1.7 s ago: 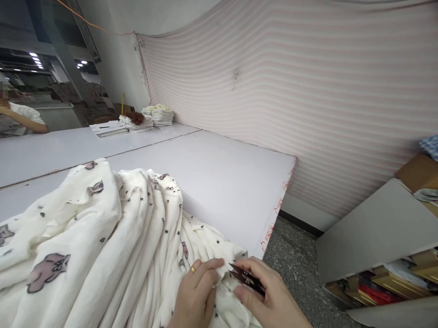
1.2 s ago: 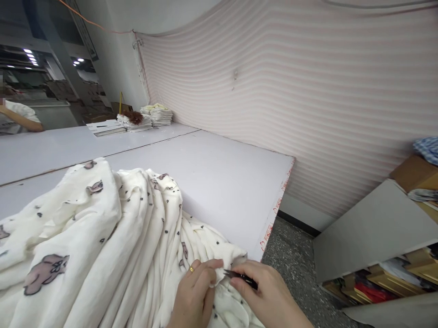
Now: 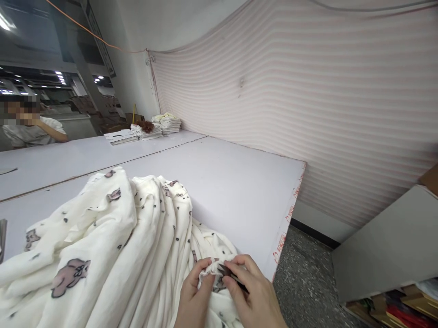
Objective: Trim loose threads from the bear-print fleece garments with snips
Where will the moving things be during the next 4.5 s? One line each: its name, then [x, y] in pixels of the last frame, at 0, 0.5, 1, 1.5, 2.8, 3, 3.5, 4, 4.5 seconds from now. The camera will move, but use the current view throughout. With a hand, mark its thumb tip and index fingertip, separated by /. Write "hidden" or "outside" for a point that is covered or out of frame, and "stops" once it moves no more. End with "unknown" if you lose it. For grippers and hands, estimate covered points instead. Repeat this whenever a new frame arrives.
black thread snips: [234, 277] [236, 273] [239, 268] [241, 279] [260, 252] [252, 277] [266, 228] [238, 280] [245, 212]
bunch of white bear-print fleece garments: [130, 257] [129, 257] [130, 257] [129, 258] [121, 296] [124, 301] [124, 298] outside outside
left hand: [212, 269]/[212, 261] [214, 269]/[216, 259] [219, 269]/[221, 269] [224, 274]/[226, 277] [260, 291]/[240, 254] outside/[215, 283] outside/[205, 305] outside outside
right hand: [230, 276]/[222, 264] [228, 274]/[223, 257] [227, 261]/[227, 267] [229, 277]/[224, 277] [250, 247]/[241, 239] [242, 279]/[232, 263] [255, 224]/[249, 223] [233, 275]/[231, 263] [244, 218]/[242, 208]

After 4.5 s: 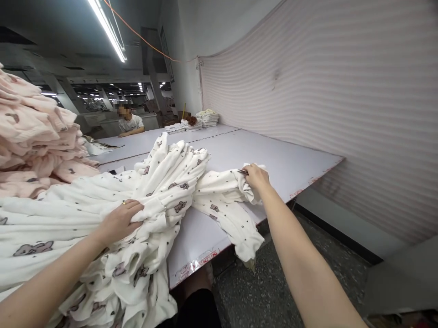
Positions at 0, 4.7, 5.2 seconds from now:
black thread snips: [244, 172] [132, 177] [130, 169]
bunch of white bear-print fleece garments: [140, 219] [178, 197] [178, 197]
left hand: [144, 217]/[142, 213] [66, 233]/[80, 229] [122, 177]/[126, 182]
right hand: [242, 174]/[243, 170] [130, 178]/[129, 173] [123, 170]/[131, 171]

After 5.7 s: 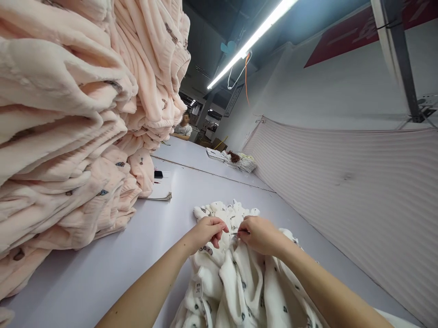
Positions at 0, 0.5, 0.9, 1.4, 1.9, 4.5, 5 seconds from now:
black thread snips: [240, 234] [240, 237] [238, 231] [236, 236] [236, 232] [258, 296] [283, 292]
bunch of white bear-print fleece garments: [245, 276] [245, 276] [245, 276] [245, 276] [245, 276] [280, 315] [274, 317]
left hand: [227, 225]/[227, 234] [225, 217]/[226, 227] [210, 212]/[212, 219] [195, 232]/[198, 231] [185, 242]/[186, 235] [234, 287]/[238, 293] unknown
right hand: [242, 234]/[242, 241] [245, 233]/[246, 241] [238, 233]/[244, 235] [237, 235]/[245, 236] [234, 242]/[237, 241] [253, 295]/[247, 283] [271, 291]/[268, 285]

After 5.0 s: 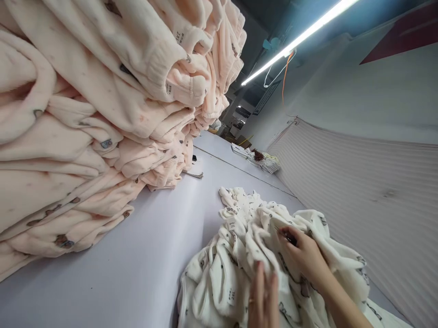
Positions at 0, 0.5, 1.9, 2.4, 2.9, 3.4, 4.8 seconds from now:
black thread snips: [289, 238] [274, 211] [245, 204] [245, 231] [244, 245] [246, 237] [238, 245]
bunch of white bear-print fleece garments: [277, 273] [271, 271] [277, 264] [269, 267] [273, 266] [277, 265] [278, 262]
right hand: [281, 235]/[279, 234] [265, 210]/[262, 214] [237, 205]/[235, 206] [237, 232]/[236, 231] [243, 245]/[240, 245] [249, 240]/[245, 238] [241, 247]/[236, 239]

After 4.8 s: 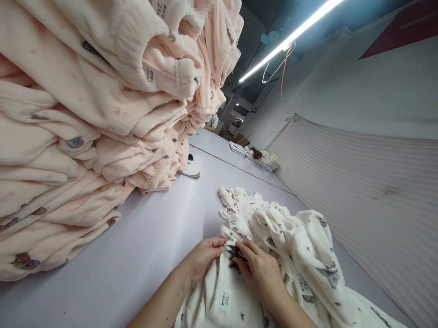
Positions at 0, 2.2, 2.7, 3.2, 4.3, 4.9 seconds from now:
black thread snips: [237, 252] [260, 268] [197, 295] [214, 267] [215, 325] [215, 300]
bunch of white bear-print fleece garments: [281, 272] [287, 300] [286, 302] [279, 294] [285, 302] [285, 294]
left hand: [229, 250]/[235, 244] outside/[206, 317] outside [191, 286]/[202, 261] [193, 264]/[214, 271] [177, 303]/[193, 286]
right hand: [240, 254]/[234, 245] [257, 267]/[254, 262] [194, 302]/[190, 289] [214, 269]/[211, 268] outside/[195, 300] [218, 300]/[214, 294]

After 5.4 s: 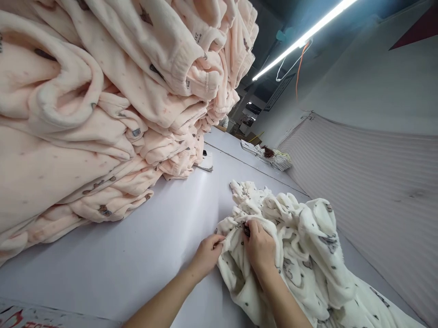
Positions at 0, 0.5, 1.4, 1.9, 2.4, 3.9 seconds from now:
black thread snips: [246, 229] [232, 243] [340, 217] [355, 218] [319, 208] [289, 216]
bunch of white bear-print fleece garments: [291, 260] [290, 258] [297, 253] [303, 244] [290, 242] [298, 255]
left hand: [223, 244]/[230, 243] [228, 246]/[234, 243] [223, 238]/[223, 237] [242, 231]/[243, 232] [214, 259]/[216, 264] [218, 282]/[219, 263]
right hand: [247, 229]/[245, 230] [236, 246]/[233, 240] [316, 208]/[318, 209] [333, 207]/[336, 211] [306, 203]/[310, 208] [283, 212]/[287, 212]

